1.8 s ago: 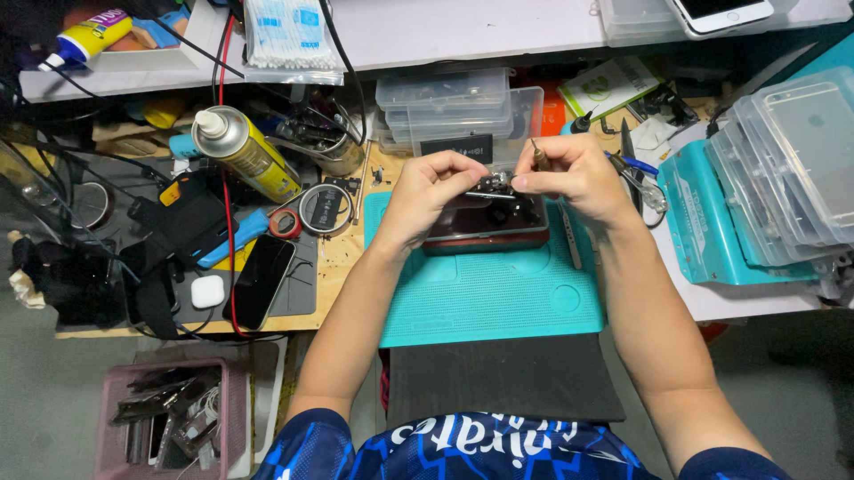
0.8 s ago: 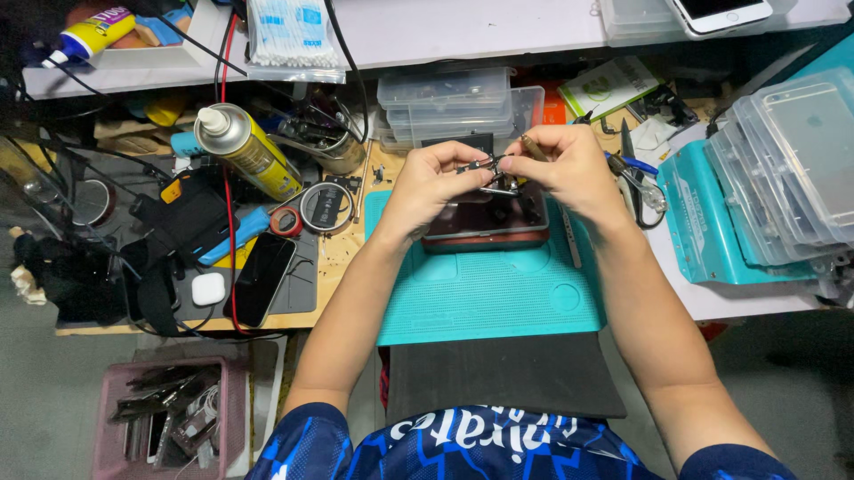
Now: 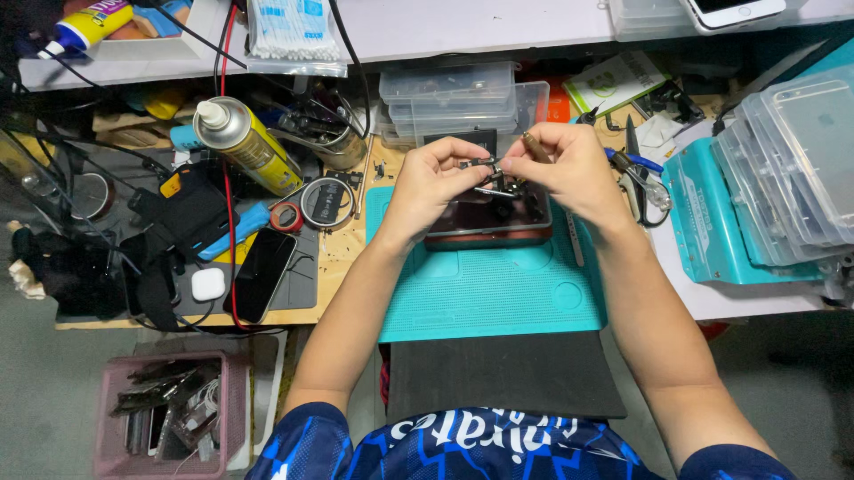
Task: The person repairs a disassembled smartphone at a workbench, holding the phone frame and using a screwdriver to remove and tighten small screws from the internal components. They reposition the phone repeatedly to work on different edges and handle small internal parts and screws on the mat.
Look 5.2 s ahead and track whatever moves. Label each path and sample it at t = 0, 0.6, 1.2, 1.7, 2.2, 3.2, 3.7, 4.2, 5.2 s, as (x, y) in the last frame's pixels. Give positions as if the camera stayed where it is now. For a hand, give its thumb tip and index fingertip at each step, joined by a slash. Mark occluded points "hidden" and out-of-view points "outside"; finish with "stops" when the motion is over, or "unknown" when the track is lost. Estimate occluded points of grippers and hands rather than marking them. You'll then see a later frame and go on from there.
opened smartphone frame: (494, 187) (490, 185) (466, 190) (444, 182) (450, 206) (474, 215) (473, 229) (481, 231) (478, 238)
brass precision screwdriver: (535, 147) (545, 145) (554, 143) (566, 144) (579, 136) (565, 153) (568, 154) (569, 155) (535, 174)
small black flex cable: (479, 163) (485, 150) (491, 143) (501, 136) (522, 132) (504, 142) (526, 167) (488, 158) (481, 173)
left hand: (482, 171)/(486, 156) (474, 174)/(480, 149) (505, 198)/(464, 138) (474, 178)/(389, 131) (418, 162)/(472, 153) (473, 182)/(500, 158) (481, 201)/(503, 169) (478, 192)/(508, 164) (482, 200)/(471, 141)
right hand: (505, 163)/(511, 160) (515, 155)/(521, 151) (523, 150)/(524, 139) (529, 153)/(532, 131) (546, 146)/(553, 151) (524, 161)/(529, 141) (545, 168)/(546, 155) (524, 167)/(523, 157) (511, 178)/(511, 169)

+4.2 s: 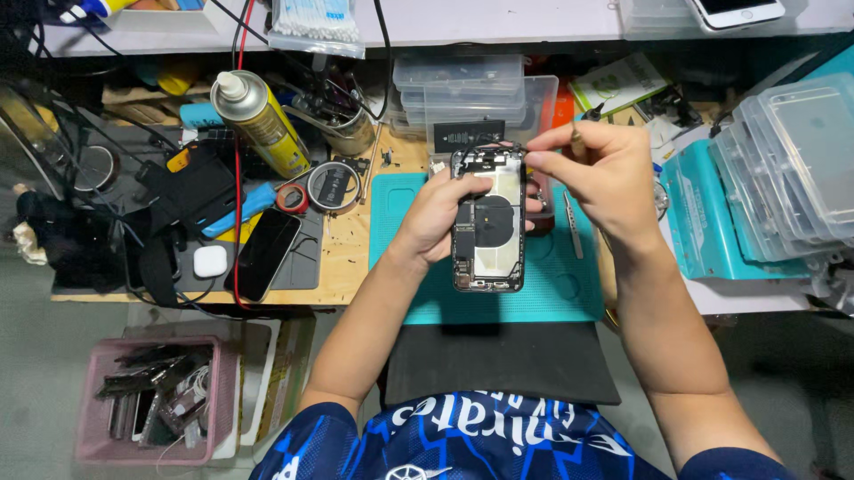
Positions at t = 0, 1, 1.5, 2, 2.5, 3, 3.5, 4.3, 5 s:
brass precision screwdriver: (578, 145) (545, 163) (540, 165) (543, 166) (570, 147) (563, 153) (568, 153) (573, 162) (571, 161)
small black flex cable: (499, 145) (492, 160) (492, 161) (492, 162) (493, 136) (492, 150) (490, 146) (496, 140) (497, 152)
left hand: (487, 179)/(517, 154) (491, 187)/(483, 129) (491, 188)/(481, 131) (488, 185)/(485, 139) (492, 184)/(480, 160) (492, 184)/(478, 172) (488, 188)/(485, 188) (484, 190)/(483, 184) (484, 191)/(477, 183)
right hand: (534, 156)/(534, 146) (521, 166)/(521, 157) (523, 171)/(519, 160) (522, 172)/(520, 160) (532, 149)/(534, 146) (528, 156)/(530, 151) (523, 157)/(528, 151) (533, 156)/(534, 149) (532, 162)/(535, 154)

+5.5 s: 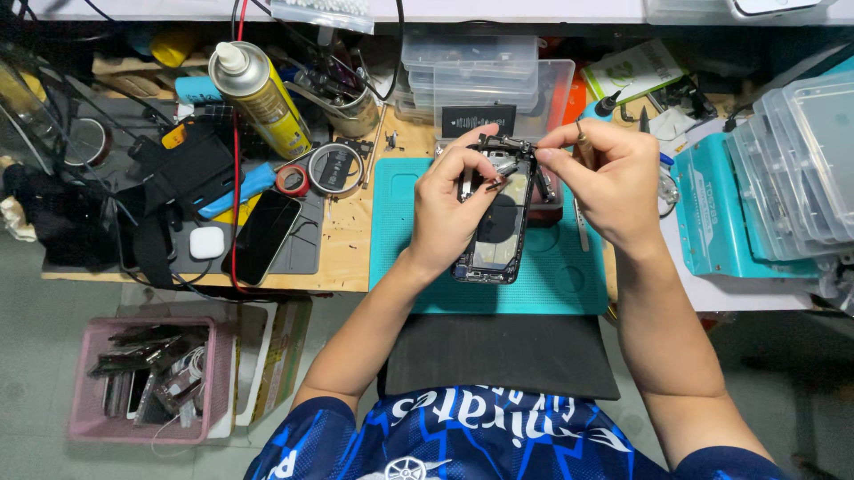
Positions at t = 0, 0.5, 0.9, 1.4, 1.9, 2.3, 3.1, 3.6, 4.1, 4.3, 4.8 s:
opened smartphone frame: (495, 213) (496, 216) (491, 222) (492, 222) (497, 221) (491, 216) (495, 213) (493, 243) (496, 230) (495, 230) (496, 220)
brass precision screwdriver: (586, 149) (619, 124) (577, 155) (548, 156) (568, 150) (586, 140) (579, 155) (562, 166) (562, 164) (559, 164) (596, 143)
small black flex cable: (507, 143) (534, 101) (494, 153) (495, 157) (505, 141) (513, 126) (508, 142) (501, 167) (503, 161) (500, 160) (508, 157)
left hand: (496, 181)/(488, 177) (500, 177)/(475, 127) (496, 173)/(502, 164) (497, 174)/(502, 167) (499, 180)/(492, 138) (488, 177)/(490, 170) (495, 191)/(496, 187) (500, 203)/(493, 180) (500, 197)/(499, 185) (496, 193)/(497, 183) (498, 178)/(499, 168)
right hand: (545, 154)/(545, 148) (570, 126)/(577, 122) (535, 162)/(537, 155) (525, 153)/(523, 150) (538, 146)/(537, 144) (551, 139)/(552, 141) (542, 155)/(549, 150) (531, 173)/(533, 171) (533, 167)/(534, 165) (528, 169)/(533, 167) (572, 136)/(566, 140)

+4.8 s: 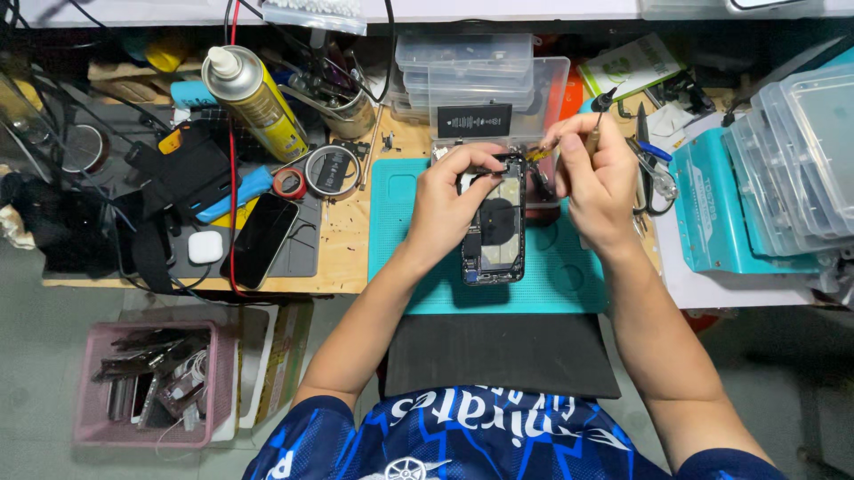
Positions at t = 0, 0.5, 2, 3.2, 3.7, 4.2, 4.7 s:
opened smartphone frame: (494, 220) (491, 214) (506, 205) (488, 175) (499, 156) (514, 185) (510, 187)
brass precision screwdriver: (592, 141) hidden hidden (548, 152) (564, 142) (618, 114) (594, 138)
small black flex cable: (504, 156) (502, 153) (518, 142) (496, 109) (503, 138) (542, 96) (521, 113)
left hand: (495, 178)/(496, 168) (489, 169)/(491, 158) (504, 161)/(511, 148) (485, 129)/(482, 117) (496, 156)/(496, 125) (507, 181)/(517, 162) (508, 184)/(520, 156)
right hand: (569, 134)/(562, 139) (536, 166)/(531, 155) (545, 144)/(538, 137) (521, 161)/(515, 168) (533, 138)/(526, 140) (575, 102)/(572, 93) (552, 114)/(553, 104)

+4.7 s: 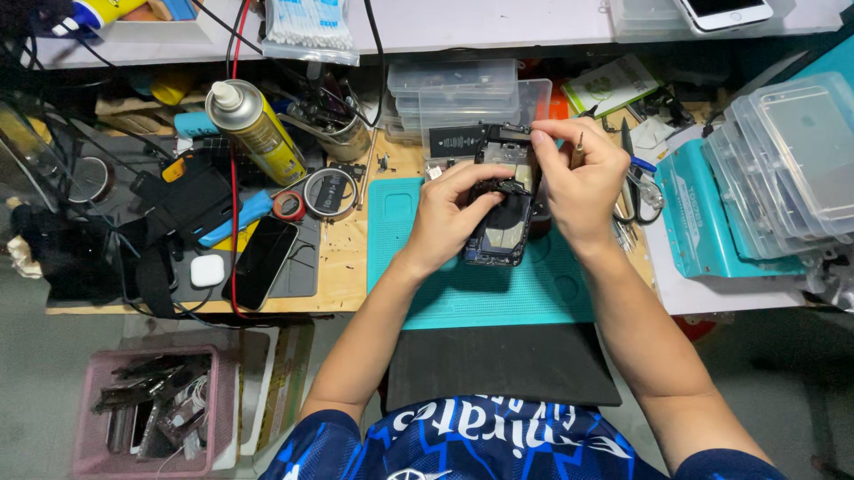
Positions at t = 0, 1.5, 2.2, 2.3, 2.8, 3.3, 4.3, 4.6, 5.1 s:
opened smartphone frame: (500, 203) (496, 204) (496, 206) (496, 206) (495, 207) (493, 211) (489, 216) (487, 220) (487, 226)
brass precision screwdriver: (578, 153) (567, 161) (547, 168) (547, 168) (546, 168) (539, 173) (532, 184) (531, 188) (562, 163)
small black flex cable: (507, 132) (504, 146) (504, 147) (504, 147) (504, 148) (500, 151) (490, 164) (488, 168) (491, 175)
left hand: (499, 199)/(509, 173) (495, 199)/(503, 169) (497, 199)/(502, 167) (496, 200)/(500, 168) (496, 200)/(500, 169) (495, 203)/(499, 166) (484, 204)/(490, 155) (476, 168)/(491, 171) (476, 176)/(496, 171)
right hand: (537, 132)/(537, 123) (529, 152)/(531, 142) (525, 153)/(527, 144) (526, 154)/(526, 144) (527, 156)/(526, 144) (527, 164)/(523, 150) (522, 170)/(514, 158) (524, 177)/(511, 163) (513, 176)/(522, 160)

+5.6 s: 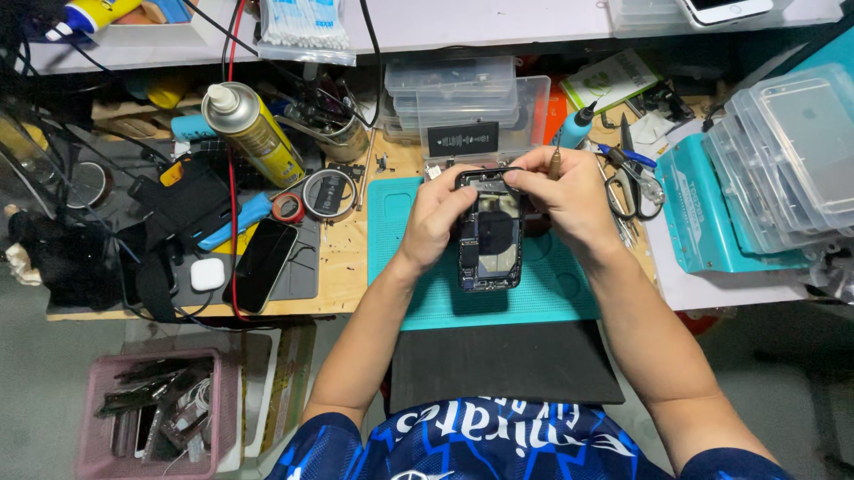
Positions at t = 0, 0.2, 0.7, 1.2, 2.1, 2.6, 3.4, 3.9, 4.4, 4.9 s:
brass precision screwdriver: (555, 161) (556, 163) (558, 162) (545, 163) (523, 187) (521, 193) (539, 180) (539, 178) (519, 201) (519, 201)
left hand: (472, 191)/(493, 172) (494, 208)/(495, 177) (485, 183)/(494, 171) (485, 184)/(496, 172) (472, 175)/(494, 168) (469, 172)/(488, 166) (474, 171)/(497, 160) (475, 174)/(498, 165) (471, 171)/(493, 165) (475, 178)/(495, 172)
right hand: (511, 175)/(516, 173) (513, 179)/(518, 176) (520, 179)/(511, 168) (502, 177)/(510, 170) (499, 174)/(499, 158) (493, 173)/(502, 162) (503, 165)/(507, 157) (500, 168)/(506, 161) (496, 175)/(496, 160) (495, 177)/(494, 165)

